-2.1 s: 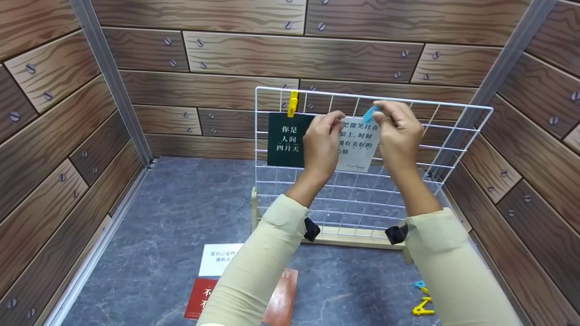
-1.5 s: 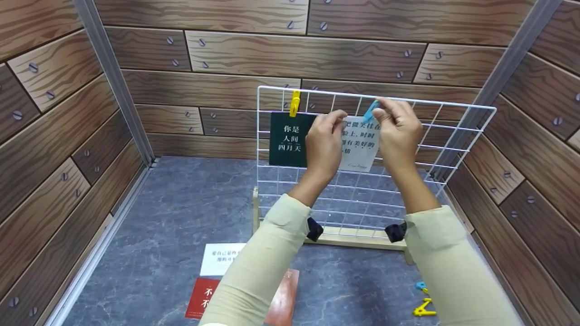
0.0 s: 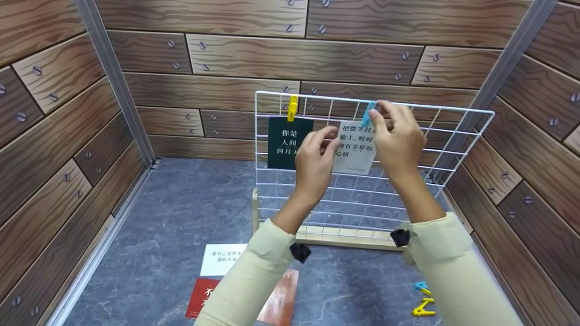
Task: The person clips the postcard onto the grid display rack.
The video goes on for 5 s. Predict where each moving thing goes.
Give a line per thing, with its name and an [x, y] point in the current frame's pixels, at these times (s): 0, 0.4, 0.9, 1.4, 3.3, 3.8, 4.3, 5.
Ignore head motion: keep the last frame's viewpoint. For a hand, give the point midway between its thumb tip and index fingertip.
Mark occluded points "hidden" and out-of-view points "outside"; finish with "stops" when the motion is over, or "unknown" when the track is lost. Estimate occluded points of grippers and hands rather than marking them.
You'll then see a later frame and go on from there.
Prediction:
orange postcard: [282, 299] [282, 299] [282, 299] [282, 299] [275, 291] [282, 288] [291, 283] [308, 275]
yellow clothespin: [422, 311] [422, 311] [422, 311] [422, 311] hidden [419, 302] [420, 297] [422, 289]
left hand: [345, 140] [334, 164] [305, 211] [292, 250] [278, 267] [287, 260] [295, 255] [305, 247]
right hand: [380, 112] [390, 123] [405, 178] [425, 227] unknown

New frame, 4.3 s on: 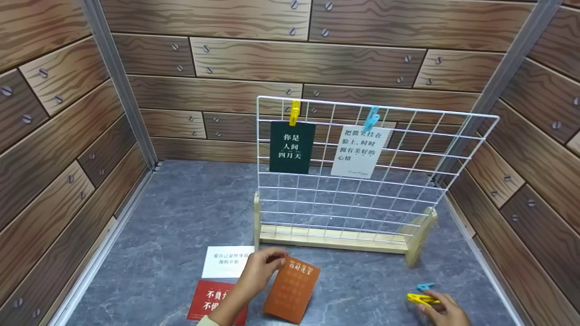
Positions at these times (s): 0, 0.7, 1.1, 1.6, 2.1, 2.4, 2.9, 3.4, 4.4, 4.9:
orange postcard: [292, 289] [307, 281] [312, 280] [322, 278] [336, 268] [346, 259] [362, 244] [383, 222] [418, 182] [423, 173]
yellow clothespin: [422, 303] [423, 295] [422, 287] [426, 281] [424, 265] [422, 251] [427, 235] [435, 214] [448, 177] [454, 168]
left hand: [297, 258] [306, 251] [310, 250] [319, 249] [331, 239] [340, 229] [355, 217] [375, 200] [410, 163] [416, 153]

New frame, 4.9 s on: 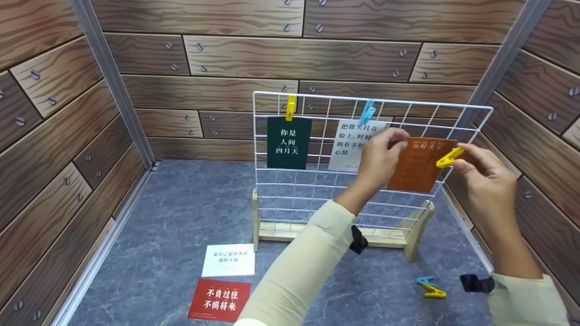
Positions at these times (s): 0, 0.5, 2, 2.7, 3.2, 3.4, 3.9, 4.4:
orange postcard: [420, 165] [421, 156] [424, 152] stops
yellow clothespin: [449, 158] [452, 146] [445, 120] stops
left hand: [413, 146] [413, 140] [416, 132] [416, 132] [416, 132] [416, 132] [413, 143] [406, 174]
right hand: [459, 156] [462, 148] [455, 118] [454, 115] [454, 114] [454, 114] [454, 114] [459, 112]

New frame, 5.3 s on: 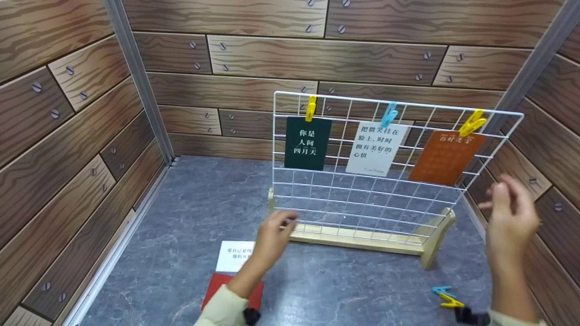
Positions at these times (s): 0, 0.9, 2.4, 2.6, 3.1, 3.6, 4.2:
white landscape postcard: [236, 255] [236, 255] [241, 254] [241, 253] [240, 250] [233, 248] [228, 240]
yellow clothespin: [450, 302] [450, 302] [442, 301] [441, 301] [440, 300] [441, 298] [433, 280]
left hand: [306, 221] [248, 235] [237, 248] [237, 248] [235, 247] [223, 238] [215, 229]
right hand: [498, 184] [445, 296] [436, 306] [435, 305] [436, 307] [436, 302] [438, 271]

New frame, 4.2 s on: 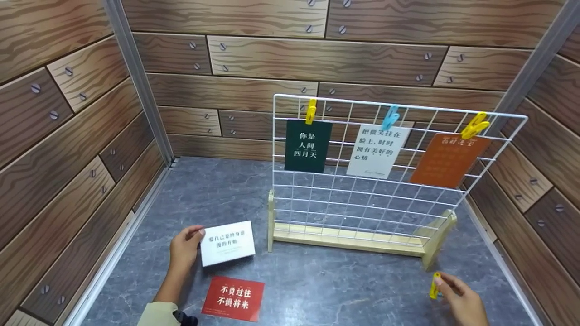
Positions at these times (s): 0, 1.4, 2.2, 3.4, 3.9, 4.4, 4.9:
white landscape postcard: [227, 244] [288, 260] [305, 245] [314, 214] stops
yellow clothespin: [435, 285] [398, 266] [362, 241] [340, 212] [338, 206] [330, 199] [322, 198]
left hand: [215, 231] [272, 243] [292, 231] [302, 208] stops
right hand: [439, 274] [406, 259] [371, 239] [347, 211] [346, 205] [339, 200] [331, 200]

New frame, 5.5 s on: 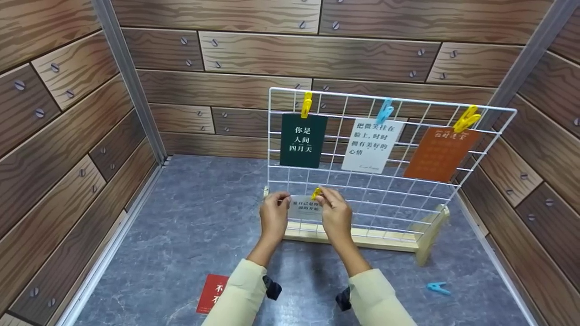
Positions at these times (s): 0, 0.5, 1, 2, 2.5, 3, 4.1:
left hand: [299, 200] [299, 200] [297, 200] [277, 228] [253, 250] [232, 266] [224, 288]
right hand: [326, 195] [325, 194] [324, 193] [360, 218] [398, 243] [429, 274] [441, 294]

